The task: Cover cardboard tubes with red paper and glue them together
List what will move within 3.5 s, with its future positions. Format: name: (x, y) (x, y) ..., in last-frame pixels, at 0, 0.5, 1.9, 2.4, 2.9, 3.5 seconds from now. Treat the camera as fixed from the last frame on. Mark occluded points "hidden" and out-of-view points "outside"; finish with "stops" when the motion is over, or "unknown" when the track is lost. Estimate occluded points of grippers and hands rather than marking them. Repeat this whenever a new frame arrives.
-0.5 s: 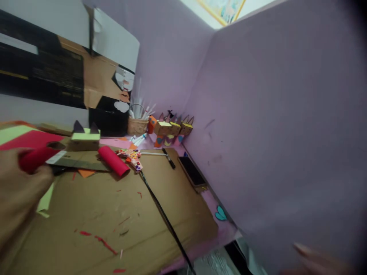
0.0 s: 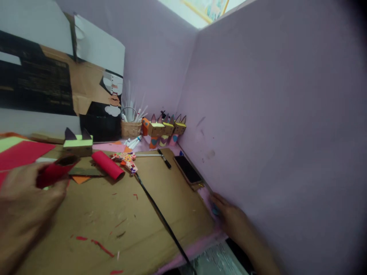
short red paper-covered tube: hidden (54, 176) (105, 191) (104, 190) (98, 194) (96, 197)
teal paper heart: (215, 209) hidden (122, 200) (124, 197) (126, 197) (120, 202)

